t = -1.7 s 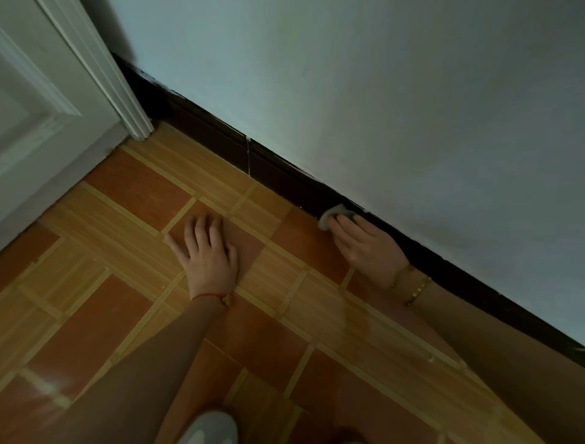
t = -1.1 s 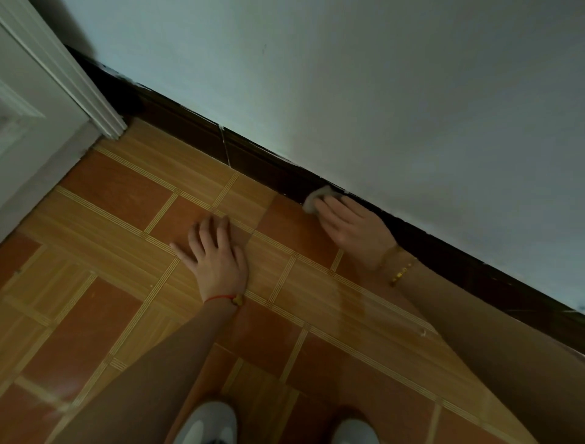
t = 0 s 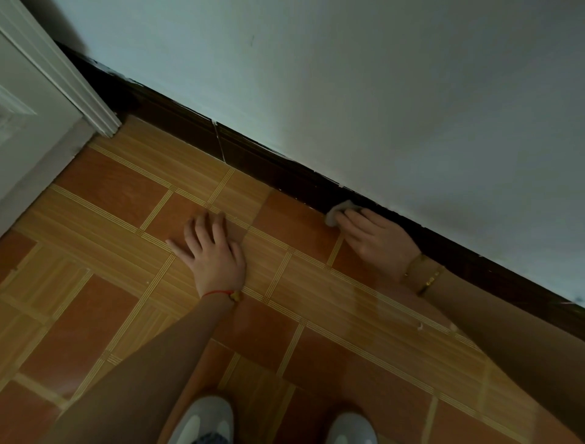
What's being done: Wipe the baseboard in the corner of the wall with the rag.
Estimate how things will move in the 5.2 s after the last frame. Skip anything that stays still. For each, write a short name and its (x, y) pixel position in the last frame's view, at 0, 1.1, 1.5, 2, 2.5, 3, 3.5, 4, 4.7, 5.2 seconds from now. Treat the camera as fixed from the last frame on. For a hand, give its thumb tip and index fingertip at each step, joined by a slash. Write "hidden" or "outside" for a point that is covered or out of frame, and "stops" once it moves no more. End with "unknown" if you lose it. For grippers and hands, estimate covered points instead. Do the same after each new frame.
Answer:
folded gray rag: (339, 211) (282, 176) (307, 194) (307, 185) (373, 227) (323, 195) (394, 238) (354, 212) (400, 244) (356, 210)
left hand: (229, 239)/(219, 217) (230, 237)/(219, 218) (230, 238)/(219, 218) (233, 241)/(222, 219) (281, 258)/(274, 237) (282, 260)/(275, 237) (279, 262)/(273, 238) (281, 262)/(274, 239) stops
right hand: (360, 230)/(350, 219) (290, 186)/(287, 188) (320, 208)/(315, 212) (319, 197)/(314, 194) (392, 247)/(380, 236) (334, 213)/(327, 209) (410, 262)/(400, 250) (367, 228)/(360, 223) (418, 263)/(409, 253) (364, 227)/(359, 227)

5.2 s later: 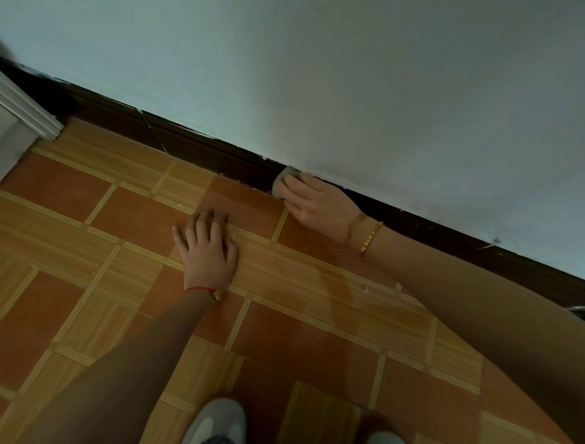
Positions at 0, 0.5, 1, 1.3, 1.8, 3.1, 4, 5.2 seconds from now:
folded gray rag: (284, 179) (355, 218) (323, 199) (349, 212) (280, 181) (391, 229) (400, 230) (352, 209)
left hand: (229, 238)/(221, 217) (251, 244)/(245, 222) (261, 246)/(253, 224) (261, 245)/(253, 223) (261, 245)/(253, 223) (284, 264)/(274, 240) (298, 274)/(287, 244) (299, 270)/(286, 243)
right hand: (293, 194)/(293, 197) (376, 235)/(364, 225) (342, 213)/(331, 208) (368, 226)/(357, 221) (290, 197)/(282, 193) (412, 245)/(399, 236) (421, 248)/(405, 239) (376, 224)/(358, 215)

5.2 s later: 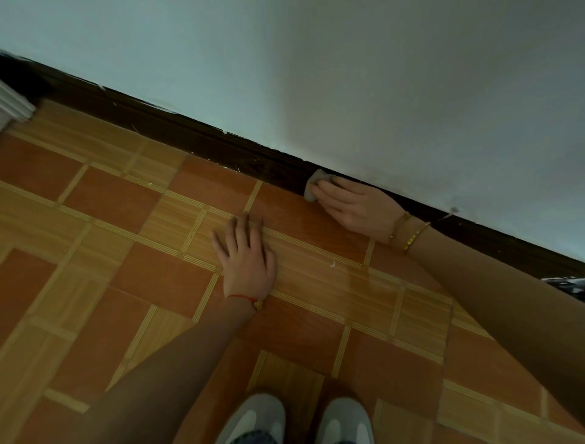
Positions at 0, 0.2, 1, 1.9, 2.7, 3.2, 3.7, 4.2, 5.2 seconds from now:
folded gray rag: (315, 182) (283, 169) (330, 189) (369, 206) (368, 204) (424, 228) (387, 207) (425, 227) (455, 234)
left hand: (267, 245)/(256, 219) (267, 244)/(256, 219) (280, 244)/(278, 220) (301, 244)/(296, 221) (302, 248)/(292, 223) (319, 272)/(302, 245) (320, 273)/(303, 246) (319, 274)/(302, 246) (377, 281)/(368, 254)
right hand: (337, 196)/(323, 189) (298, 186)/(290, 181) (348, 206)/(343, 203) (385, 224)/(376, 221) (384, 219)/(374, 215) (443, 244)/(432, 237) (399, 221)/(391, 220) (447, 242)/(433, 235) (476, 250)/(460, 244)

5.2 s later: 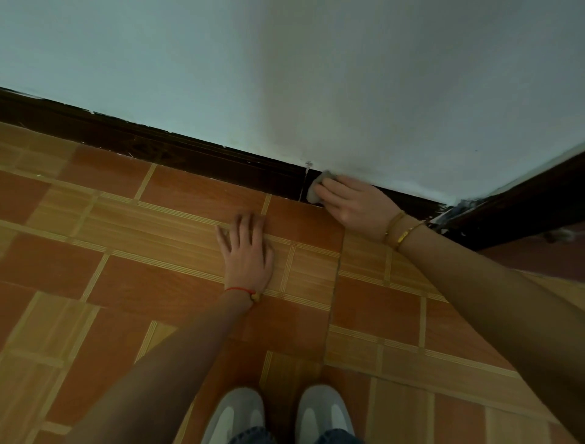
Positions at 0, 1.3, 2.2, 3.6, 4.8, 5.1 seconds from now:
folded gray rag: (318, 185) (326, 187) (353, 207) (302, 177) (291, 186) (318, 194)
left hand: (268, 242)/(261, 219) (268, 243)/(261, 220) (268, 245)/(265, 223) (269, 246)/(265, 223) (230, 240)/(222, 219) (229, 241)/(221, 220)
right hand: (334, 196)/(328, 195) (345, 201)/(336, 199) (371, 220)/(361, 218) (316, 191)/(309, 188) (308, 196)/(299, 192) (335, 205)/(328, 200)

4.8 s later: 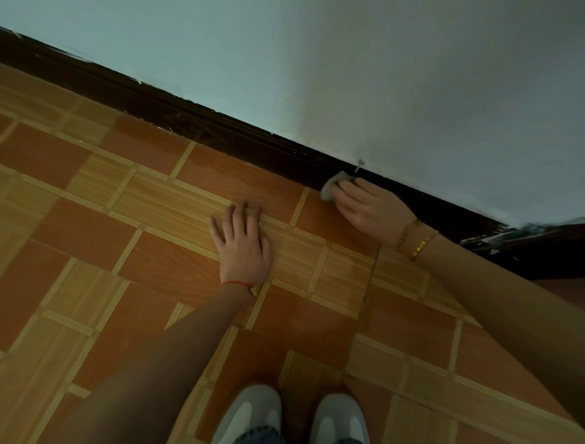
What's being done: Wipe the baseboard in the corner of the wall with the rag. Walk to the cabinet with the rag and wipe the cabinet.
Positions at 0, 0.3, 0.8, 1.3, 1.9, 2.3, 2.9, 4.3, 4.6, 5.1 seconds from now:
folded gray rag: (334, 184) (362, 196) (293, 163) (215, 127) (266, 152) (331, 179) (345, 196) (304, 235) (320, 156) hidden
left hand: (262, 232)/(256, 208) (262, 232)/(255, 209) (237, 228)/(226, 205) (235, 226)/(223, 203) (235, 228)/(225, 205) (235, 229)/(225, 206) (260, 243)/(255, 216) (237, 229)/(247, 203) (166, 164)/(195, 122) unknown
right hand: (351, 197)/(341, 191) (380, 211)/(372, 203) (306, 172)/(299, 167) (226, 136)/(230, 147) (281, 163)/(274, 162) (351, 194)/(337, 187) (363, 194)/(352, 179) (311, 219)/(297, 222) (362, 89)/(311, 125) unknown

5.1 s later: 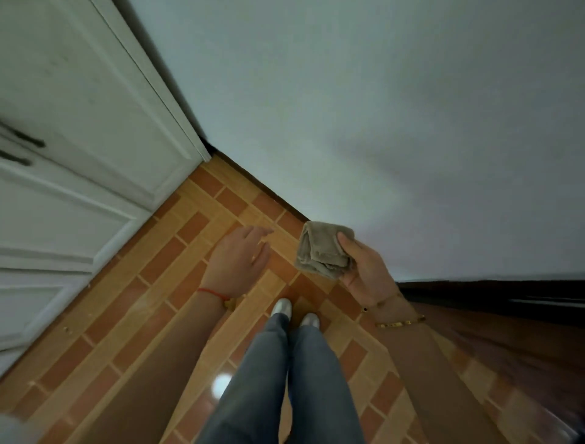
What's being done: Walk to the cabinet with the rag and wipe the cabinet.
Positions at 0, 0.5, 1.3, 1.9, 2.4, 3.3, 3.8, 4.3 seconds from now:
folded gray rag: (324, 248) (335, 273) outside outside outside outside outside outside
left hand: (267, 242)/(271, 232) (213, 292)/(223, 267) outside outside outside outside outside outside
right hand: (339, 236)/(322, 235) (363, 254)/(324, 247) outside outside outside outside outside outside

